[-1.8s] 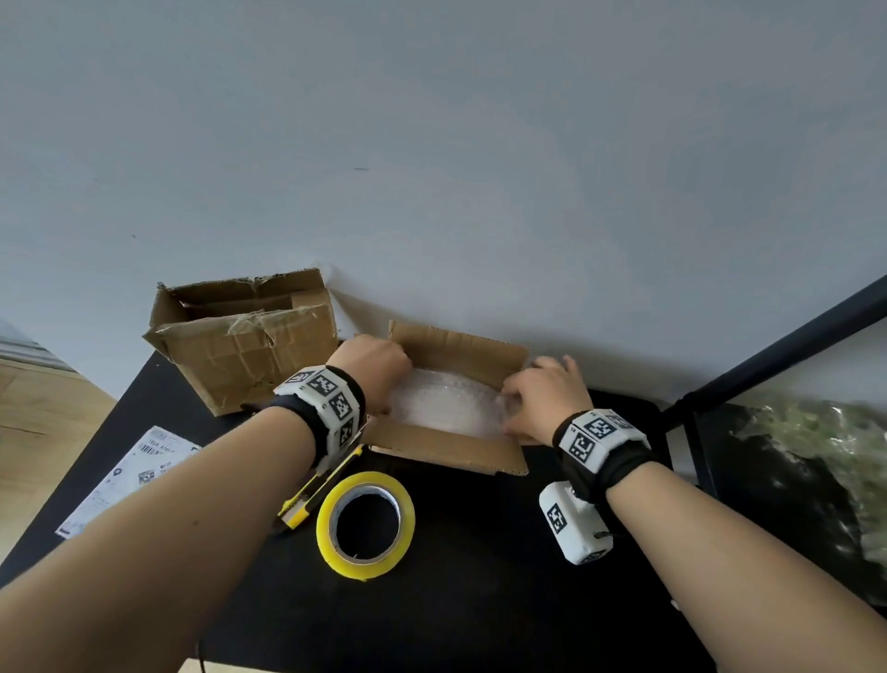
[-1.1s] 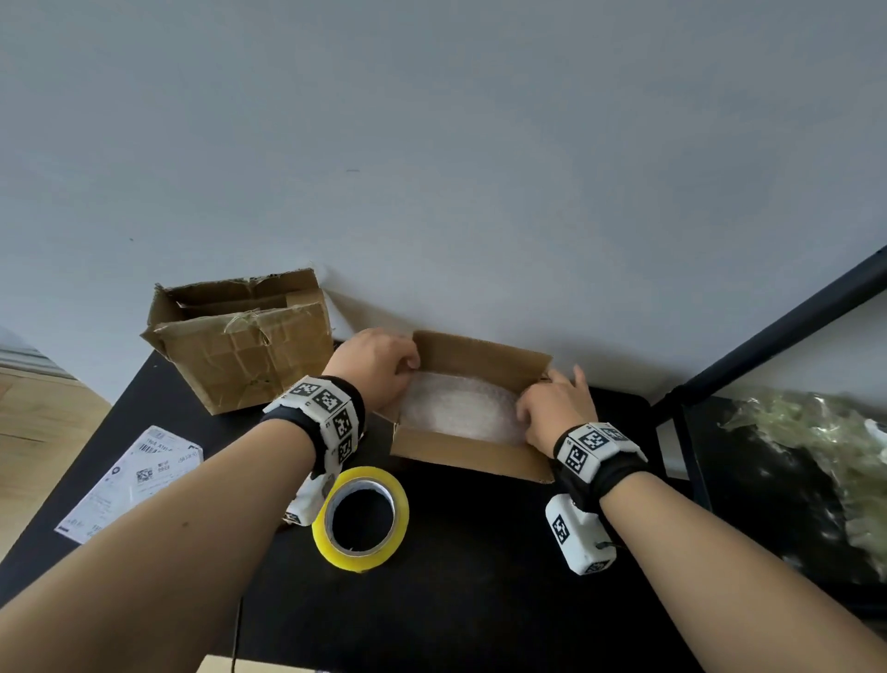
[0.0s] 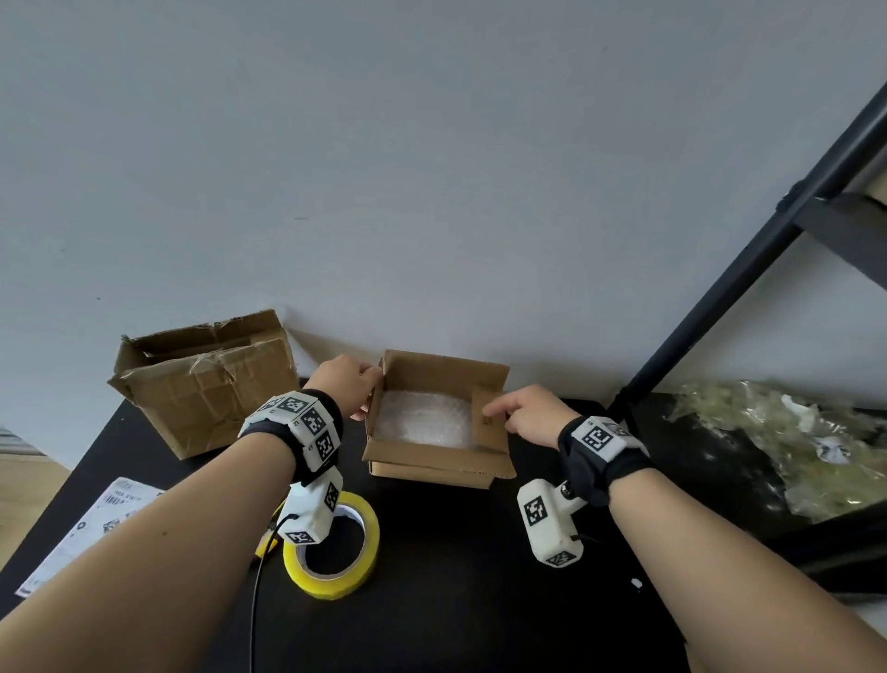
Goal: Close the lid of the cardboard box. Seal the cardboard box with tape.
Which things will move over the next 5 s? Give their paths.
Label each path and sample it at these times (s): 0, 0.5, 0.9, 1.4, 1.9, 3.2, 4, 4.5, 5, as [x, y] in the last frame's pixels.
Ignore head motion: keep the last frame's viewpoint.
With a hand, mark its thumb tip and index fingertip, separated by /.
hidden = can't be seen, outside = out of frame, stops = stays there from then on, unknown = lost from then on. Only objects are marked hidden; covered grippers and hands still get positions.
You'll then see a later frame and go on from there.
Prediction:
yellow tape roll: [331, 545] [331, 545] [331, 545] [331, 545] [331, 545] [331, 545] [310, 513] [322, 424] [391, 383]
left hand: [376, 366]/[379, 393] [369, 400]/[396, 394] [399, 388]/[384, 421] [394, 420]/[385, 400] [391, 423]/[392, 390] [275, 476]/[288, 471] [296, 468]/[295, 506] [299, 403]/[301, 408] [354, 396]/[368, 367]
right hand: [516, 422]/[483, 415] [474, 452]/[477, 421] [479, 466]/[474, 426] [474, 417]/[487, 414] [472, 414]/[434, 363] [333, 489]/[327, 481] [308, 520]/[312, 498] [323, 408]/[325, 407] [409, 352]/[405, 356]

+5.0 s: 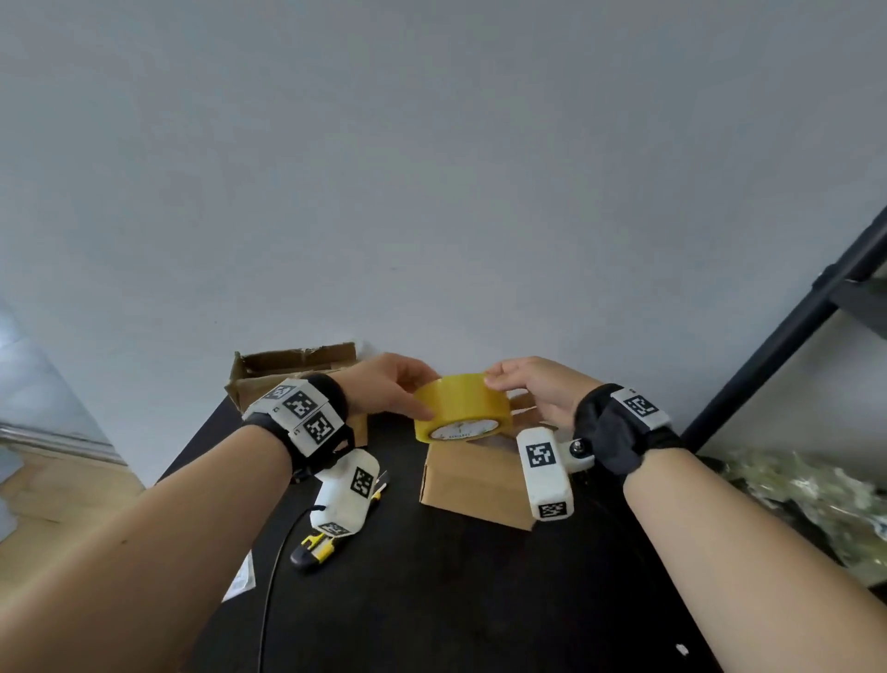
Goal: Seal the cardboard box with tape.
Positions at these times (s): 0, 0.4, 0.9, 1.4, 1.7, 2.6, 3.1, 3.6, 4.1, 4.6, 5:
yellow tape roll: [462, 408] [465, 386] [468, 360] [471, 330] [477, 322] [482, 329] [478, 331] [472, 328] [466, 328] [472, 329] [465, 330]
left hand: [432, 414]/[444, 393] [488, 373]/[475, 361] [487, 350]/[472, 337] [484, 334]/[469, 313] [497, 323]/[474, 304] [498, 326]/[476, 311] [498, 328]/[476, 311] [494, 322]/[469, 307] [486, 326]/[461, 306] [491, 323]/[467, 306] [489, 333]/[465, 309]
right hand: [480, 383]/[477, 385] [488, 358]/[476, 342] [512, 331]/[504, 320] [497, 321]/[497, 314] [504, 308]/[504, 300] [506, 306]/[509, 304] [503, 309]/[505, 308] [497, 303]/[495, 298] [497, 314]/[496, 311] [500, 307]/[500, 305] [507, 318]/[497, 325]

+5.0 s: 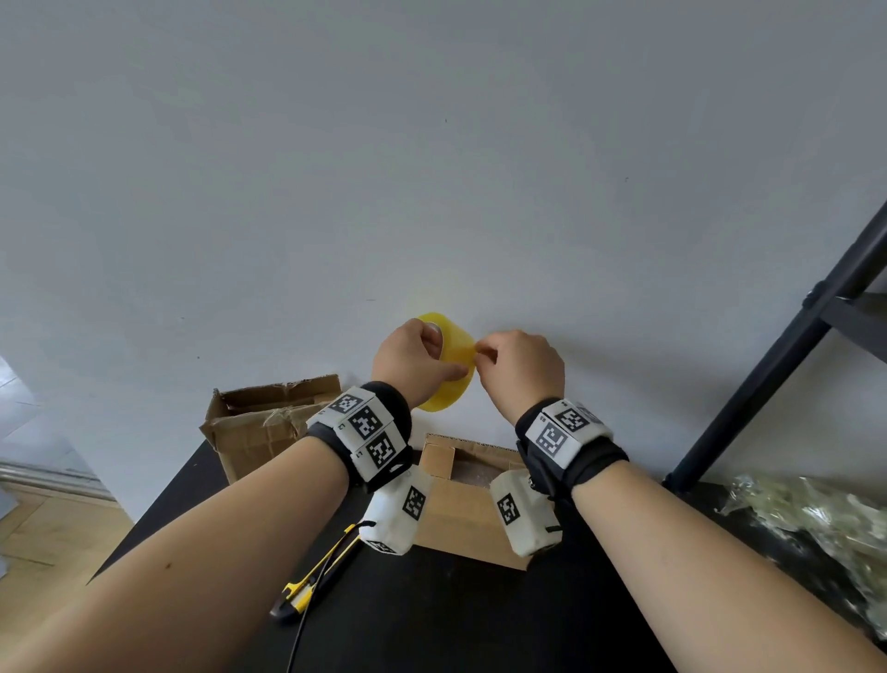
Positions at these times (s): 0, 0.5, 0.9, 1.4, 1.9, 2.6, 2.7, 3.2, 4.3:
left hand: [466, 364]/[441, 340] [466, 379]/[448, 348] [461, 369]/[439, 343] [458, 366]/[439, 340] [461, 379]/[446, 348] [458, 376]/[444, 347] [458, 377]/[444, 348] [459, 374]/[446, 349] [456, 347]/[430, 327]
right hand: [485, 348]/[476, 354] [480, 366]/[482, 367] [489, 355]/[474, 345] [479, 360]/[472, 364] [477, 365]/[479, 365] [474, 367]/[484, 368] [472, 370]/[481, 366] [487, 362]/[485, 365] [462, 339]/[464, 330]

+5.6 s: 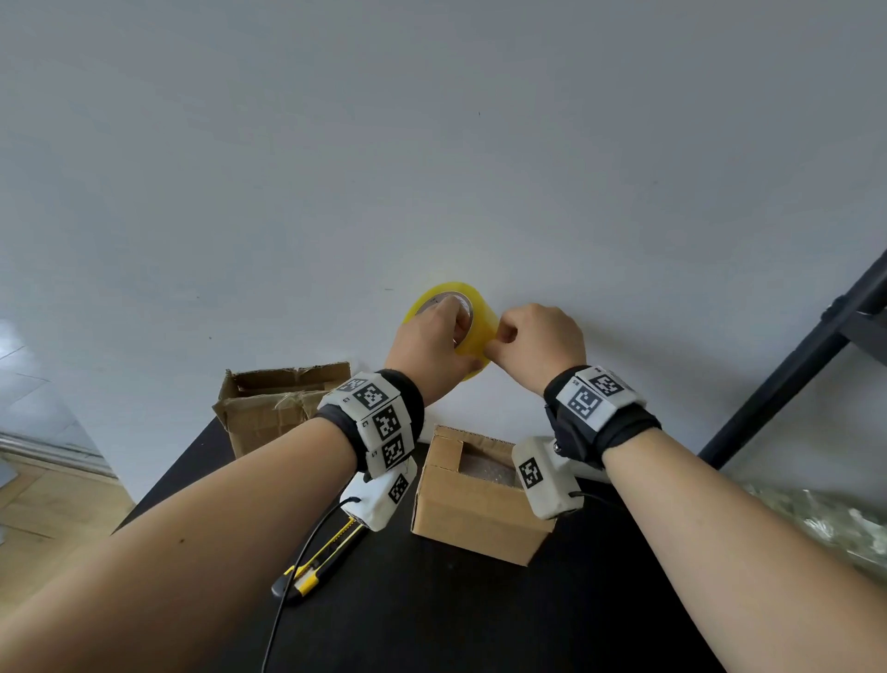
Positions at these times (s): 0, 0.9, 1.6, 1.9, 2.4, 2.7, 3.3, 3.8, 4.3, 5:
yellow tape roll: [450, 330] [453, 352] [452, 360] [457, 360] [457, 359] [459, 378] [468, 391] [522, 405] [530, 442] [497, 455]
left hand: [479, 356]/[464, 327] [475, 366]/[458, 338] [474, 356]/[448, 337] [481, 359]/[453, 336] [475, 360]/[448, 337] [470, 357]/[452, 320] [469, 353]/[464, 347] [462, 508]/[476, 425] [465, 508]/[471, 453] [470, 478]/[465, 459]
right hand: [493, 348]/[499, 351] [495, 326]/[500, 337] [483, 340]/[483, 335] [491, 331]/[488, 334] [475, 329]/[474, 339] [498, 331]/[487, 325] [456, 412]/[463, 409] [514, 399]/[515, 401] [526, 395]/[552, 423] [490, 404]/[529, 429]

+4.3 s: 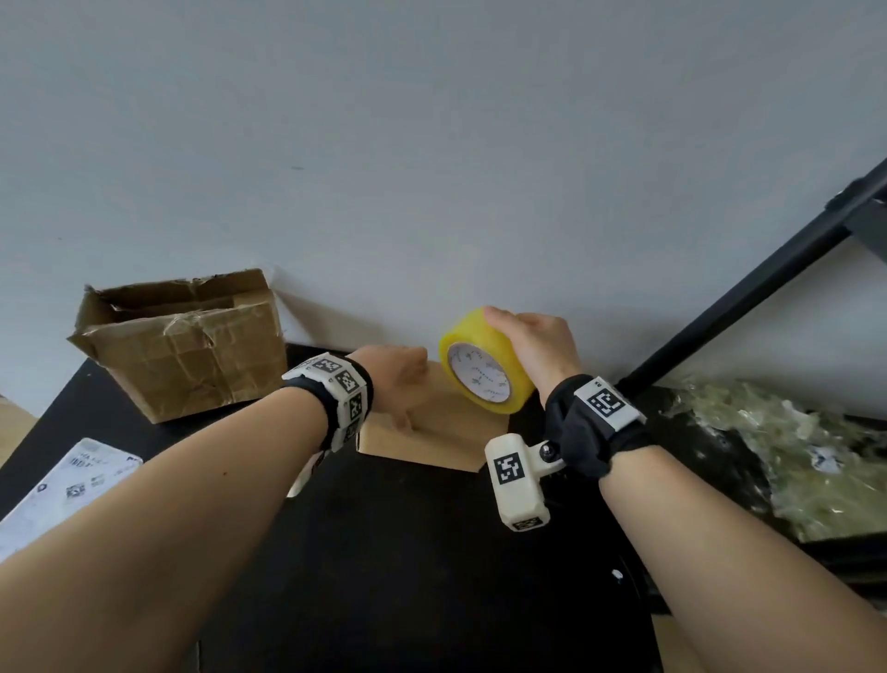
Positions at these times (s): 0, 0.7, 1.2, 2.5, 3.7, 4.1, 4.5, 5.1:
small cardboard box: [432, 420] [409, 420] [420, 448] stops
yellow tape roll: [485, 362] [447, 378] [444, 382] [431, 375] [461, 391] [456, 395] [453, 392] [444, 392]
left hand: [413, 431]/[419, 370] [417, 398]/[412, 377] [396, 339]/[394, 356] [366, 377]/[368, 395] [408, 389]/[399, 392] [395, 402]/[388, 419] [386, 405]/[382, 421] [395, 401]/[375, 425]
right hand: [482, 307]/[510, 340] [439, 318]/[484, 348] [429, 319]/[471, 351] [401, 317]/[451, 334] [434, 339]/[495, 358] [418, 350]/[481, 360] [407, 347]/[470, 356] [400, 344]/[460, 350]

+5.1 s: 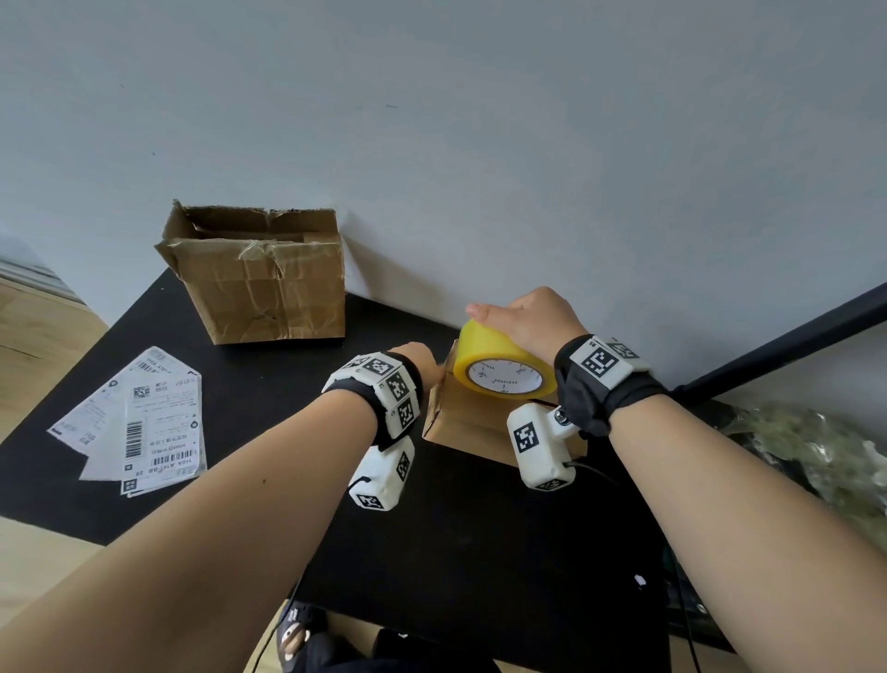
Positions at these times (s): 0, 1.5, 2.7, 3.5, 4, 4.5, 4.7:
small cardboard box: [492, 409] [542, 415] [602, 427] [604, 430] [605, 427] [603, 417] [612, 416]
yellow tape roll: [503, 361] [531, 372] [646, 415] [643, 437] [636, 439] [648, 438] [646, 435]
left hand: [447, 363]/[423, 384] [476, 431]/[478, 345] [492, 428]/[510, 346] [490, 428]/[513, 346] [494, 432]/[516, 343] [575, 460]/[593, 370] [576, 457]/[591, 369]
right hand: [466, 305]/[528, 320] [499, 313]/[559, 334] [599, 358]/[656, 374] [592, 392]/[645, 406] [586, 397]/[640, 411] [620, 382]/[669, 421] [639, 371]/[677, 419]

